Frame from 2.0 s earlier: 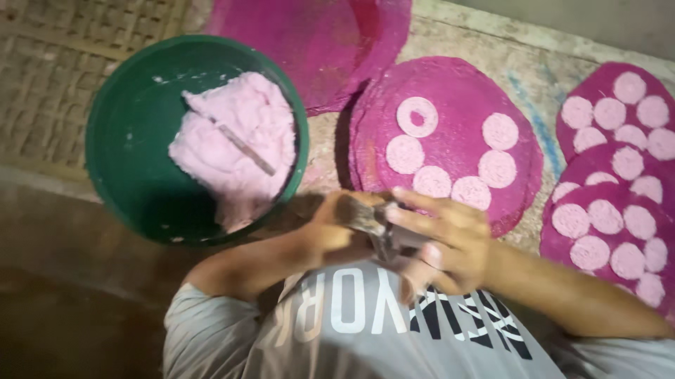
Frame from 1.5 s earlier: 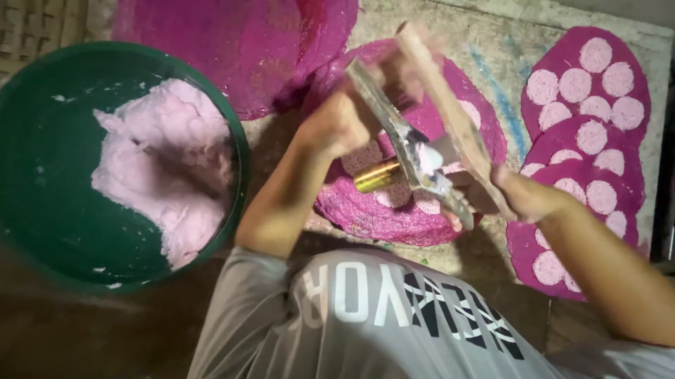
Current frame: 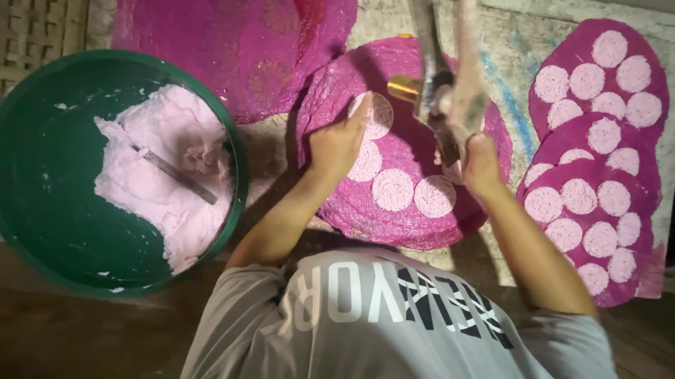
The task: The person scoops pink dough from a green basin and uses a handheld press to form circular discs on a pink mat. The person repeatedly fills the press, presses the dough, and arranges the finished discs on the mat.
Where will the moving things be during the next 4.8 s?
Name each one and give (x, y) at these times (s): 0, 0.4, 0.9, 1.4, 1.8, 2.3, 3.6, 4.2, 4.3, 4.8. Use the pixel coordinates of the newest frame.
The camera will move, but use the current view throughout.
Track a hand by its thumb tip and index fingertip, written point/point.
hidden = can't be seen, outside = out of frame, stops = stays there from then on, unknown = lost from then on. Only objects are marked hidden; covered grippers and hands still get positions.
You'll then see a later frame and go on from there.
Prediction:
wooden dough press with brass nozzle: (441, 97) (506, 140) (535, 163) (542, 172) (553, 175) (565, 189) (443, 121) (434, 125) (442, 119) (442, 109)
thin white ring mold: (371, 115) (371, 115) (376, 117) (377, 116) (399, 105) (419, 139) (412, 142) stops
left hand: (361, 127)/(364, 100) (352, 136)/(367, 116) (383, 138)/(355, 76) (381, 139)/(357, 77) (399, 136)/(378, 62) (422, 146)/(418, 98) (375, 58)/(386, 73) (374, 59)/(384, 75) (377, 53)/(389, 69) (377, 32)/(403, 42)
right hand: (479, 135)/(440, 139) (525, 197)/(493, 161) (545, 213)/(513, 176) (547, 227)/(512, 185) (558, 228)/(531, 191) (568, 243)/(539, 197) (473, 134)/(479, 158) (464, 132)/(471, 170) (468, 129)/(475, 159) (471, 122)/(474, 153)

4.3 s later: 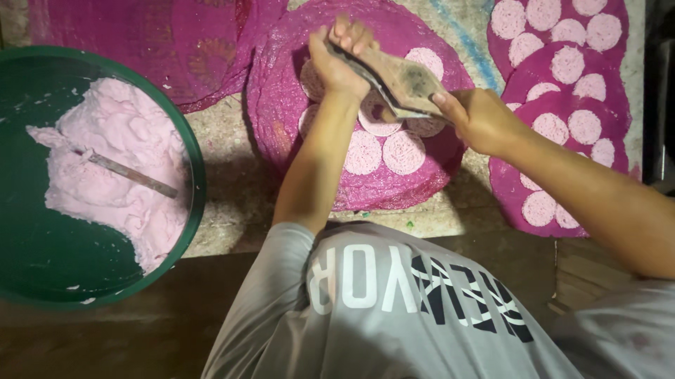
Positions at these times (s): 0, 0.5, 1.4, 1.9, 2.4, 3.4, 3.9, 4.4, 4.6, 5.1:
wooden dough press with brass nozzle: (405, 86) (403, 75) (494, 88) (516, 109) (519, 111) (518, 108) (522, 113) (511, 114) (478, 124) (398, 154)
thin white ring mold: (380, 115) (380, 115) (380, 115) (382, 116) (385, 114) (374, 41) stops
left hand: (323, 23)/(338, 39) outside/(347, 6) (355, 136)/(372, 112) (383, 144)/(379, 77) (384, 144)/(380, 76) (353, 121)/(356, 94) (354, 125)/(354, 97) (363, 119)/(367, 87) (406, 127)/(420, 85) (343, 290)/(359, 195)
right hand: (432, 94)/(445, 125) (434, 85)/(444, 118) (518, 133)/(475, 135) (535, 151)/(493, 138) (534, 153)/(488, 148) (533, 150)/(474, 163) (535, 155)/(475, 163) (522, 149)/(472, 168) (488, 151)/(462, 187) (418, 156)/(389, 229)

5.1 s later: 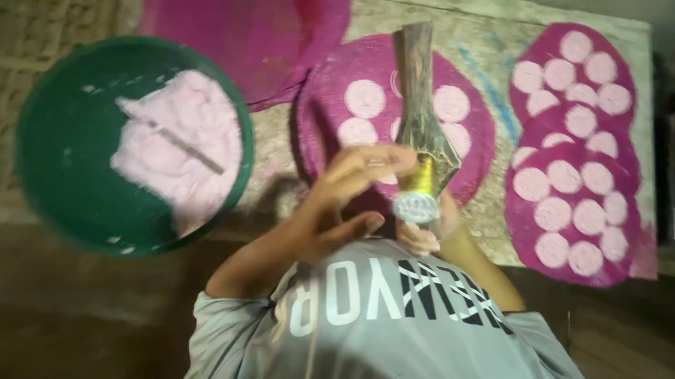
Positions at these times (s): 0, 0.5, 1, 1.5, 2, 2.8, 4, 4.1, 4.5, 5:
wooden dough press with brass nozzle: (425, 163) (277, 120) (267, 140) (275, 141) (281, 143) (274, 122) (67, 98) (87, 102) (108, 142) (186, 298)
left hand: (383, 217)/(405, 155) (55, 143)/(67, 37) (213, 228)/(183, 208) (186, 208)/(155, 209) (197, 210)/(174, 209) (26, 206)/(23, 215) unknown
right hand: (440, 171)/(410, 222) (313, 121)/(301, 185) (295, 178)/(313, 216) (300, 154)/(291, 216) (299, 153)/(317, 213) (304, 142)/(277, 192) (95, 96)/(133, 85) (116, 106)/(155, 97) (154, 155)/(171, 133) (206, 299)/(215, 256)

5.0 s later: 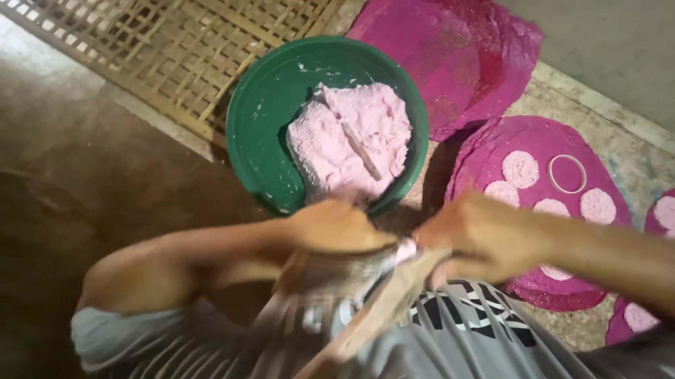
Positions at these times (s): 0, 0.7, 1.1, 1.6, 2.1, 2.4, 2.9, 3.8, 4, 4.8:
wooden dough press with brass nozzle: (380, 274) (375, 184) (371, 188) (372, 191) (371, 192) (367, 190) (367, 189) (310, 168) (272, 157) (241, 143)
flat wooden spatula stick: (356, 147) (356, 147) (356, 147) (356, 147) (356, 147) (356, 147) (356, 147) (356, 147) (356, 147) (333, 113)
left hand: (375, 255)/(396, 247) (361, 218)/(370, 212) (359, 218)/(365, 210) (361, 222)/(370, 207) (362, 222)/(371, 207) (359, 219)/(365, 208) (357, 219)/(365, 208) (314, 199)/(313, 184) (290, 184)/(288, 173) (264, 146)/(237, 131)
right hand: (435, 285)/(437, 251) (450, 141)/(458, 122) (475, 197)/(472, 193) (464, 190)/(453, 202) (450, 216)/(452, 203) (467, 203)/(469, 207) (513, 197)/(514, 193) (446, 176)/(448, 165) (431, 188)/(416, 170) (337, 123)/(340, 113)

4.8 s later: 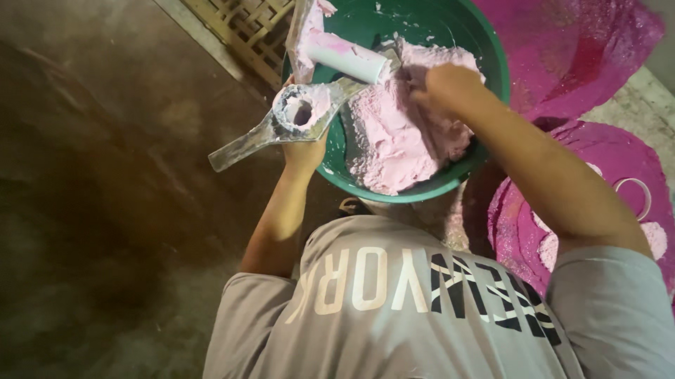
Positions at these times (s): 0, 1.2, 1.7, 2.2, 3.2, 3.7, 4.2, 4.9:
wooden dough press with brass nozzle: (306, 100) (324, 97) (394, 149) (397, 146) (406, 129) (375, 81) (395, 84) (404, 107)
flat wooden spatula stick: (413, 89) (433, 199) (451, 188) (464, 196) (437, 166) (418, 131) (418, 137) (466, 122)
left hand: (330, 111)/(306, 86) (349, 107)/(332, 79) (412, 167)/(407, 126) (413, 152)/(415, 117) (407, 135)/(414, 97) (400, 88)/(387, 51) (401, 87)/(401, 30) (392, 96)/(396, 28)
right hand: (413, 103)/(418, 90) (474, 211)/(443, 188) (465, 194)/(464, 181) (478, 198)/(475, 177) (456, 184)/(455, 169) (437, 175)/(437, 140) (433, 177)/(434, 150) (502, 146)/(480, 143)

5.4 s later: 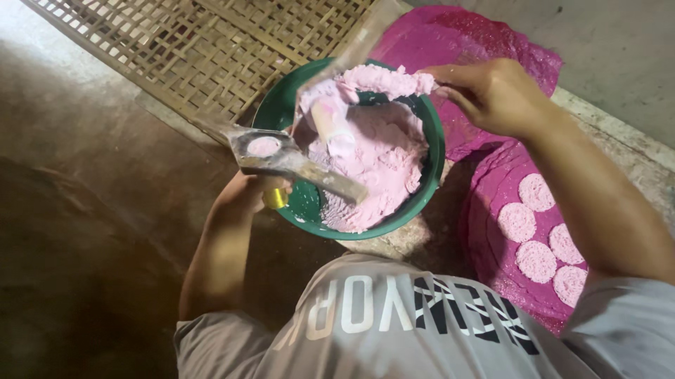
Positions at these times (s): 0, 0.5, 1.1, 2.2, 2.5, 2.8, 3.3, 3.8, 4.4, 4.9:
wooden dough press with brass nozzle: (285, 145) (305, 140) (535, 283) (667, 323) (656, 303) (656, 313) (672, 335) (590, 286) (594, 253) (584, 252)
thin white ring mold: (584, 193) (584, 193) (584, 193) (584, 193) (584, 193) (584, 193) (553, 246) stops
flat wooden spatula stick: (395, 82) (370, 133) (348, 177) stops
round pink mesh mat stack: (554, 232) (554, 232) (554, 232) (530, 239) (554, 252) (569, 257) (606, 254) stops
left hand: (291, 170)/(296, 153) (321, 172)/(334, 144) (510, 294)/(518, 275) (462, 178)/(456, 174) (456, 213)/(449, 207) (481, 251)/(476, 241) (512, 273)/(516, 217) (571, 212)/(579, 197) (544, 170)/(558, 176) (536, 177)/(547, 183)
right hand: (438, 95)/(427, 76) (373, 155)/(369, 135) (594, 323)/(643, 307) (618, 372)/(621, 322) (613, 357)/(616, 311) (614, 363)/(615, 318) (625, 371)/(629, 334) (651, 341)/(566, 311) (634, 290)/(593, 321) (616, 277)/(599, 317)

